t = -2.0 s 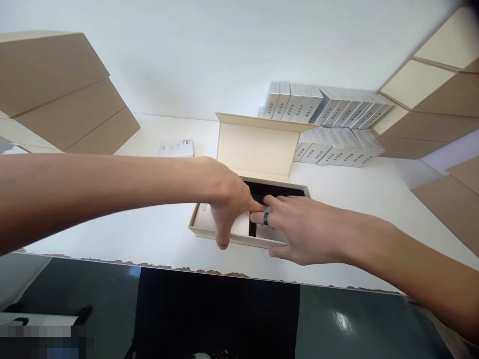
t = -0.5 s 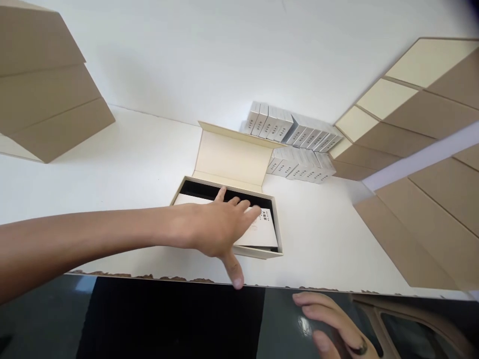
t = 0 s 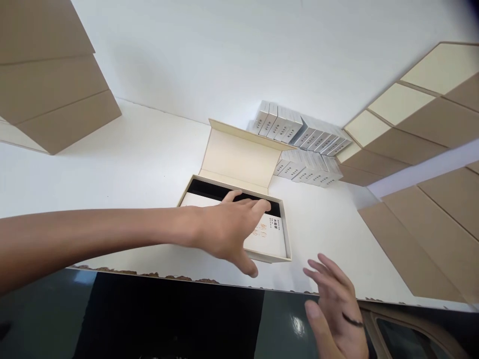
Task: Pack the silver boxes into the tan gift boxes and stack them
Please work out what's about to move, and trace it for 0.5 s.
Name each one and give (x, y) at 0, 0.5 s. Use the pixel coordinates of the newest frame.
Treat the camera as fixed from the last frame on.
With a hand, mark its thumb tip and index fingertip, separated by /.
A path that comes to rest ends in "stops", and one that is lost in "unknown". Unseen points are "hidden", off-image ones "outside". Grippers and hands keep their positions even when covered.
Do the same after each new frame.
left hand: (258, 275)/(267, 217) (223, 148)/(217, 142)
right hand: (309, 292)/(309, 276) (286, 264)/(291, 247)

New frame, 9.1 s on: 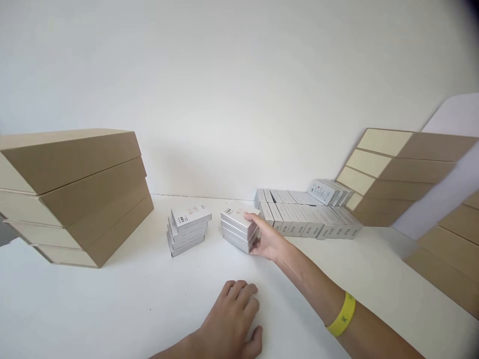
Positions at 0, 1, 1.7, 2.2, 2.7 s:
left hand: (256, 329)/(255, 316) (253, 324)/(258, 319) (254, 324)/(258, 320) (252, 325)/(257, 320) (248, 323)/(255, 319)

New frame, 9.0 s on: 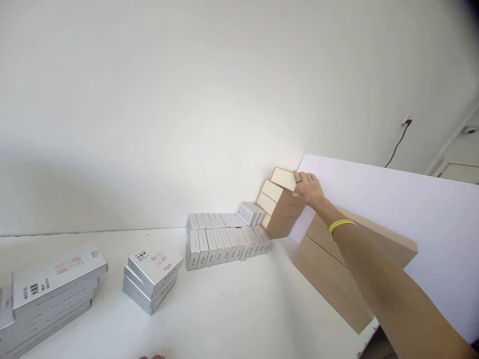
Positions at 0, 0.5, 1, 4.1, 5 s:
tan gift box: (290, 182) (269, 291) outside stops
silver box: (58, 274) (58, 274) (58, 274) outside outside
silver box: (56, 304) (56, 304) (56, 304) outside outside
right hand: (287, 185)/(289, 175) (301, 327)/(300, 324) unknown

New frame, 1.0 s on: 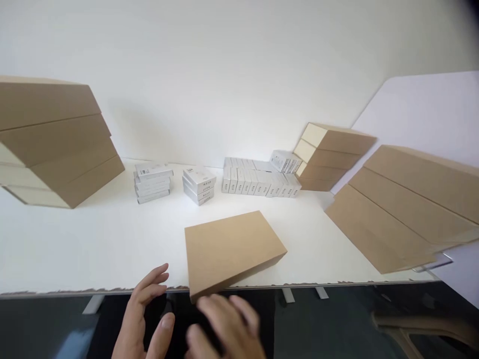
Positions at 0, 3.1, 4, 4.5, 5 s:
silver box: (154, 172) (163, 240) (257, 257) (234, 243) (223, 234)
silver box: (154, 182) (179, 261) (289, 283) (295, 280) (300, 277)

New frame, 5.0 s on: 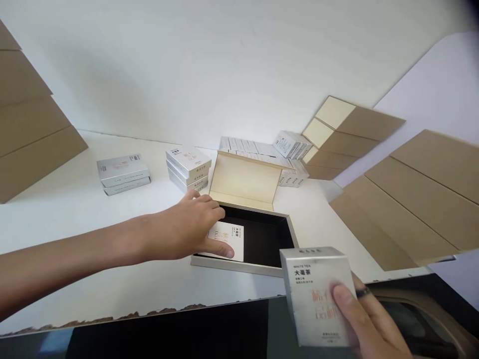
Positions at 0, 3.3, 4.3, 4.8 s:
silver box: (320, 296) (235, 251) stops
silver box: (123, 169) (201, 231) (275, 249) (275, 249)
silver box: (126, 184) (126, 184) (130, 177) (137, 212)
left hand: (237, 252)/(217, 232) (193, 255)/(189, 209) (125, 186)/(104, 165) (150, 227)/(140, 199)
right hand: (333, 278)/(319, 264) (298, 272)/(307, 246) unknown

